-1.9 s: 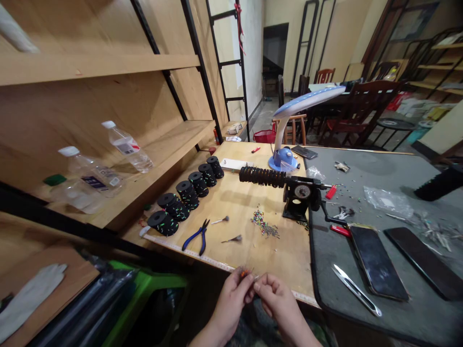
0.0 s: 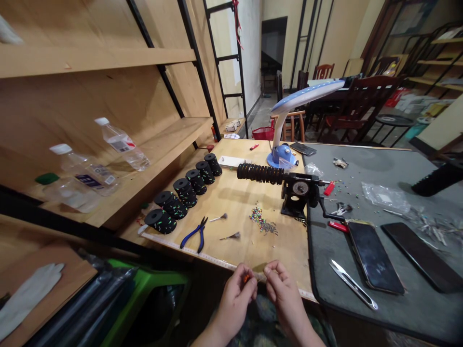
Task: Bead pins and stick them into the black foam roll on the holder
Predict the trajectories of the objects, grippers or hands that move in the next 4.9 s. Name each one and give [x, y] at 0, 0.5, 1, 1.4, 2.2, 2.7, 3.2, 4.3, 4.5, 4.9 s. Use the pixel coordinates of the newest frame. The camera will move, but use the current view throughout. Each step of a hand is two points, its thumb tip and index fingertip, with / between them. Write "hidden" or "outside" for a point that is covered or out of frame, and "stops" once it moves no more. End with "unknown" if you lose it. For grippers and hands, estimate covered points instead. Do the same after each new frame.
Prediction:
wire pin bundle with orange-red beads: [247, 278] [247, 282] [240, 267] [235, 254] [242, 275] hidden hidden [238, 221] stops
gray wire pin bundle with white handle: [221, 217] [221, 217] [221, 217] [221, 217] [221, 217] [221, 217] hidden [224, 215] [229, 229] [246, 272]
left hand: [258, 277]/[255, 284] [259, 281]/[257, 287] [253, 267]/[254, 266] [238, 246]/[242, 246] [262, 274]/[256, 283] [250, 277]/[250, 286] [235, 222]/[236, 216] [219, 217]/[226, 214] [219, 216]/[225, 215] [250, 267]/[249, 270]
right hand: [266, 265]/[267, 274] [266, 267]/[268, 276] [256, 278]/[261, 287] [265, 279]/[271, 291] [269, 277]/[266, 277] [254, 279]/[255, 287] [262, 265]/[268, 276] [270, 269]/[270, 280] [270, 268]/[269, 279] [264, 266]/[263, 278]

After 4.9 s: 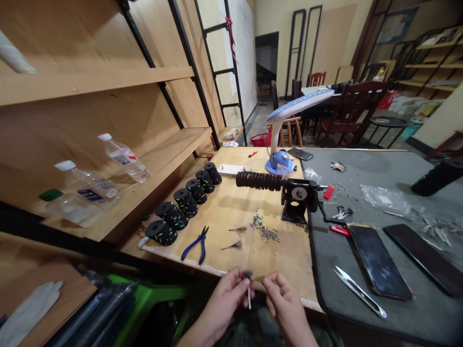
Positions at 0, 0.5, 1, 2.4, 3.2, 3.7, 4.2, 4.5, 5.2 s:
gray wire pin bundle with white handle: [248, 282] [258, 293] [258, 288] [252, 286] [254, 286] [253, 286] [252, 286] [252, 286] [255, 289]
left hand: [252, 277]/[251, 280] [264, 290]/[262, 295] [263, 289]/[261, 298] [263, 285]/[259, 295] [265, 288]/[261, 295] [264, 287]/[260, 297] [264, 287]/[260, 295] [263, 288]/[259, 295] [265, 292]/[263, 299]
right hand: [266, 276]/[266, 288] [268, 281]/[268, 293] [264, 285]/[265, 293] [266, 289]/[269, 303] [266, 287]/[268, 301] [265, 288]/[268, 303] [264, 289]/[266, 306] [264, 288]/[266, 306] [265, 288]/[262, 294]

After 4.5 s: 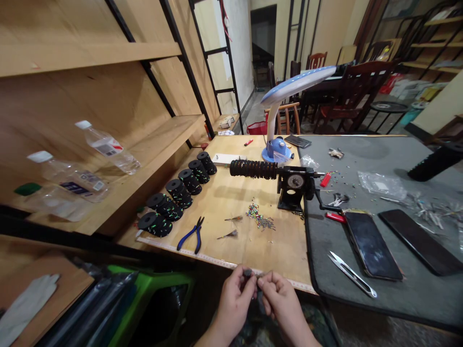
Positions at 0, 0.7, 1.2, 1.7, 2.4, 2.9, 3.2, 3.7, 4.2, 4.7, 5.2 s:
gray wire pin bundle with white handle: [247, 274] [250, 277] [251, 279] [249, 280] [248, 267] [234, 263] [251, 269] [257, 268] [267, 228] [262, 241] [256, 257]
left hand: [258, 274]/[255, 281] [260, 278]/[259, 285] [261, 280]/[257, 287] [261, 283]/[259, 289] [253, 266]/[255, 277] [243, 260]/[245, 264] [265, 276]/[264, 277] [268, 267]/[268, 276] [270, 232]/[274, 234] [272, 229]/[276, 234] [269, 258]/[264, 258]
right hand: [259, 275]/[262, 291] [260, 275]/[258, 279] [267, 268]/[267, 278] [267, 272]/[268, 282] [261, 286]/[265, 293] [268, 274]/[272, 286] [266, 276]/[270, 288] [270, 270]/[265, 265] [286, 257]/[285, 266] [288, 257]/[286, 267] [271, 263]/[272, 275]

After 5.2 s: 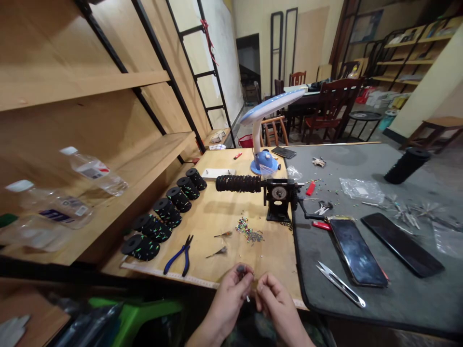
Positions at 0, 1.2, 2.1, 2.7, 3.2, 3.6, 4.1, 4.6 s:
gray wire pin bundle with white handle: [242, 274] [232, 275] [240, 287] [220, 270] [179, 276] [150, 287] [198, 285] [214, 287]
left hand: [255, 274]/[251, 275] [247, 274]/[243, 279] [245, 285]/[249, 281] [233, 265]/[234, 277] [191, 276]/[191, 289] [165, 285]/[171, 296] [209, 281]/[209, 297] [224, 287]/[221, 299]
right hand: [257, 280]/[260, 293] [246, 279]/[249, 291] [249, 275]/[252, 285] [241, 280]/[242, 291] [234, 259]/[226, 264] [237, 242]/[228, 239] [231, 282]/[224, 259] [228, 299]/[236, 310]

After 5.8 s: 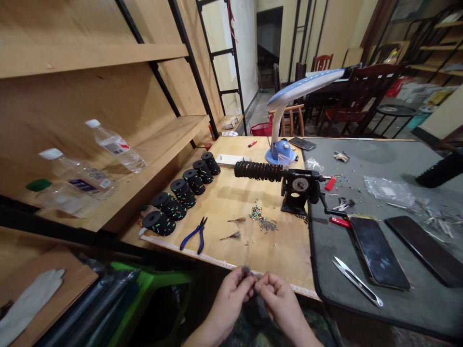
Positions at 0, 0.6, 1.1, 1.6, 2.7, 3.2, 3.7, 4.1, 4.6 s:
gray wire pin bundle with white handle: [246, 272] [247, 273] [249, 275] [252, 276] [245, 276] [244, 257] [241, 264] [248, 261] [246, 260]
left hand: [257, 275]/[254, 281] [258, 275]/[254, 283] [258, 276]/[252, 289] [259, 277]/[256, 288] [262, 278]/[258, 283] [249, 254]/[254, 258] [254, 264]/[256, 264] [264, 264]/[261, 270] [262, 259]/[259, 265]
right hand: [255, 279]/[260, 292] [254, 277]/[260, 290] [257, 274]/[261, 284] [258, 271]/[261, 280] [263, 272]/[264, 279] [260, 276]/[264, 287] [267, 271]/[270, 282] [267, 269]/[263, 266] [259, 265]/[263, 272]

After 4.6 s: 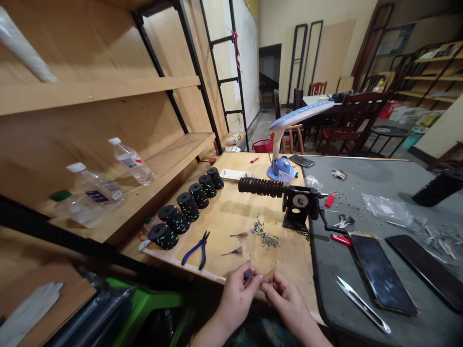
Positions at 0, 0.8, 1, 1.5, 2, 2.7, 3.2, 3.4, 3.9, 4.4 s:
wire pin bundle with orange-red beads: [240, 235] [237, 226] [239, 252] [253, 280] [250, 281] [246, 282] [247, 283] [248, 284] [250, 287] [252, 285]
gray wire pin bundle with white handle: [248, 276] [233, 257] [229, 253] [240, 283] [241, 279] [239, 282] [240, 283] [241, 285] [244, 286] [245, 288]
left hand: [264, 275]/[261, 282] [237, 231]/[237, 234] [240, 254]/[236, 259] [256, 285]/[249, 292] [259, 283]/[253, 278] [256, 282]/[250, 288] [257, 284]/[251, 290] [258, 286]/[254, 292] [259, 290]/[257, 296] [262, 287]/[261, 290]
right hand: [262, 281]/[264, 289] [274, 276]/[276, 288] [267, 275]/[268, 287] [256, 279]/[258, 291] [261, 277]/[260, 287] [254, 285]/[260, 299] [257, 282]/[261, 296] [259, 280]/[261, 292] [265, 278]/[267, 291] [262, 281]/[264, 290]

